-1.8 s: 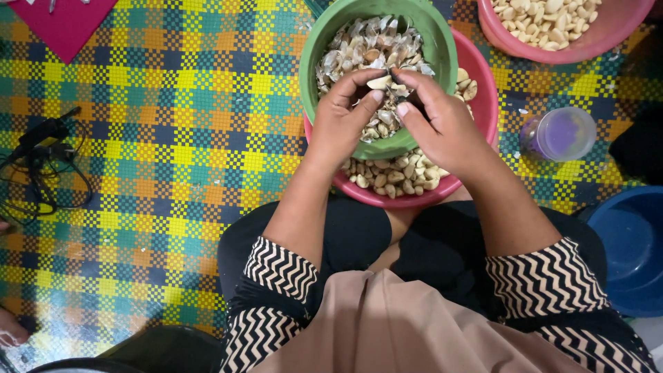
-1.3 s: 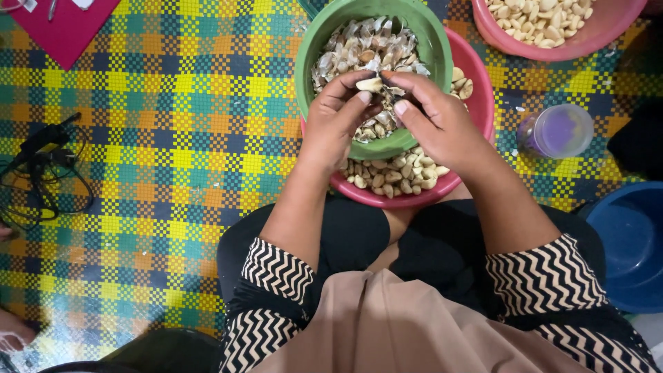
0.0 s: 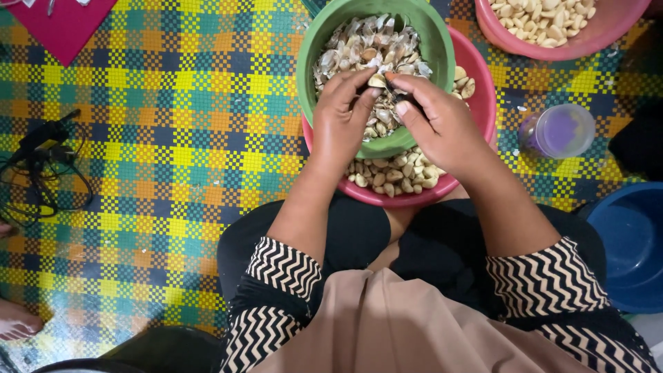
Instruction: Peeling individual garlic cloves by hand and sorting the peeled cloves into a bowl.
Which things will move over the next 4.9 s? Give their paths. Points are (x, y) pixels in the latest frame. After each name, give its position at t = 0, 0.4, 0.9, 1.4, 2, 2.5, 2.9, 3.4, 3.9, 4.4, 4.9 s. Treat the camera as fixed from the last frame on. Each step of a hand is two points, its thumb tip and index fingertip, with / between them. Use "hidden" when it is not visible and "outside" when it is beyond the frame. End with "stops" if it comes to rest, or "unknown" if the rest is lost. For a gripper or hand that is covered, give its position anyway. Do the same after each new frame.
small dark peeling knife: (400, 96) (398, 95) (400, 96) (400, 90) (402, 97) (402, 99) (404, 97) (406, 99) (402, 102) (407, 89) (417, 86)
left hand: (374, 92)/(373, 70) (374, 91)/(376, 73) (380, 94)/(378, 78) (377, 95)/(379, 75) (380, 96)/(381, 71) (380, 97)/(383, 73) (380, 97)/(382, 75) (378, 98)/(379, 77) (379, 99)/(382, 76) (378, 97)/(378, 74) (361, 87)/(361, 61)
right hand: (402, 106)/(390, 76) (400, 107)/(389, 78) (398, 106)/(391, 68) (405, 97)/(390, 82) (400, 108)/(389, 78) (401, 108)/(390, 80) (402, 109)/(388, 80) (398, 111)/(390, 84) (396, 112)/(391, 80) (406, 99)/(393, 78) (409, 96)/(406, 72)

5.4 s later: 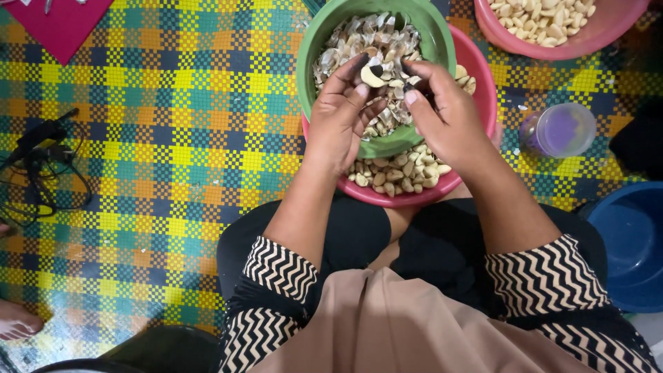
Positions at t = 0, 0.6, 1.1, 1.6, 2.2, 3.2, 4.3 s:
small dark peeling knife: (416, 85) (414, 87) (412, 88) (400, 93) (416, 79) (398, 92) (403, 111)
left hand: (367, 87)/(362, 58) (361, 84)/(360, 63) (367, 88)/(362, 62) (376, 93)/(373, 71) (367, 89)/(359, 64) (369, 91)/(364, 72) (374, 94)/(374, 102)
right hand: (410, 94)/(404, 64) (407, 97)/(401, 76) (407, 98)/(399, 65) (397, 104)/(390, 79) (419, 86)/(408, 64) (398, 101)/(386, 82) (393, 120)/(387, 77)

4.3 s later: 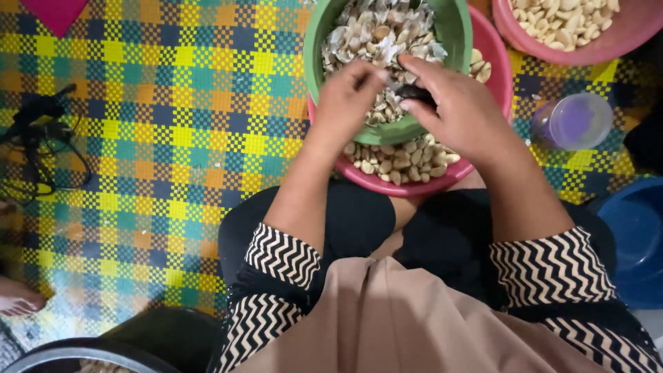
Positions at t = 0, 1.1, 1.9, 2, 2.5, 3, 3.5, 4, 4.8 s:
small dark peeling knife: (415, 94) (435, 73) (442, 76) (440, 77) (478, 65) (432, 63) (417, 75) (418, 74) (412, 75)
cream garlic clove: hidden hidden (405, 74) (411, 77) (437, 58) (398, 63) (392, 56) stops
left hand: (385, 75)/(385, 84) (371, 115)/(379, 111) (395, 86)/(400, 67) (399, 89)/(405, 73) (384, 79)/(396, 57) (396, 79)/(393, 53) (395, 72)/(385, 49) (389, 73)/(383, 35) (395, 76)/(390, 54)
right hand: (405, 104)/(400, 57) (421, 81)/(420, 52) (416, 87)/(409, 48) (416, 88)/(410, 61) (441, 71)/(441, 45) (426, 72)/(428, 32) (413, 85)/(411, 45) stops

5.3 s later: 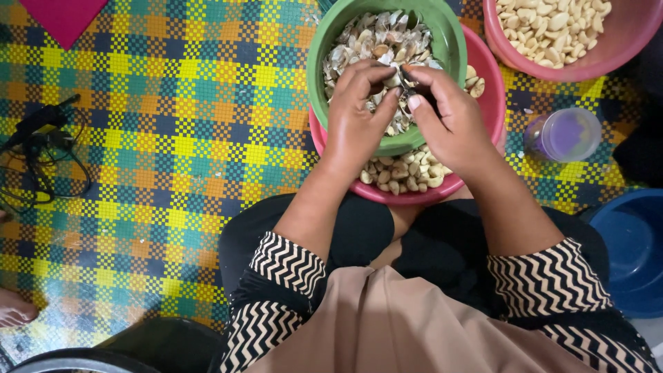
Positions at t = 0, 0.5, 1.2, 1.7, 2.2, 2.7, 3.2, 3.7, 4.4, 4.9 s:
small dark peeling knife: (411, 89) (422, 89) (413, 89) (415, 88) (418, 77) (417, 93) (438, 105) (437, 99) (430, 98) (410, 90)
left hand: (396, 93)/(391, 71) (391, 88)/(385, 62) (392, 92)/(386, 67) (388, 86)/(381, 62) (383, 87)/(376, 63) (372, 126)/(378, 110) (352, 107)/(356, 116) (352, 96)/(364, 86) (356, 115)/(365, 101) (369, 87)/(367, 71)
right hand: (415, 98)/(408, 67) (416, 98)/(411, 63) (414, 95)/(405, 69) (417, 98)/(407, 69) (425, 86)/(411, 65) (412, 107)/(404, 87) (436, 122)/(428, 88) (437, 111)/(428, 83) (426, 108)/(419, 90) (419, 99)/(407, 80)

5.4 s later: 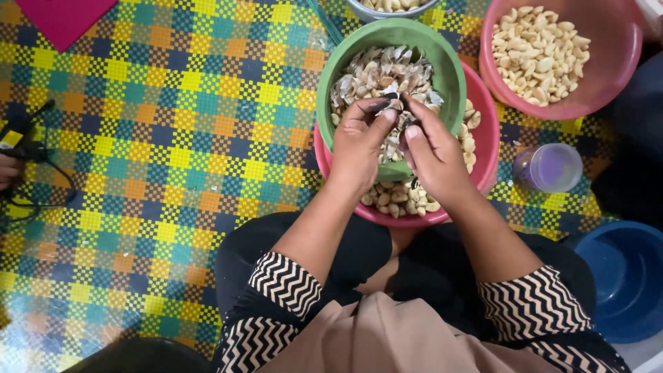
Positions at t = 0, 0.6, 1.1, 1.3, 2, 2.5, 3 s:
small dark peeling knife: (408, 118) (413, 117) (415, 116) (410, 117) (424, 113) (411, 125) (408, 124)
left hand: (393, 111)/(384, 102) (390, 114)/(383, 106) (398, 116)/(389, 96) (403, 123)/(396, 101) (384, 118)/(381, 93) (391, 122)/(396, 97) (392, 123)/(399, 96)

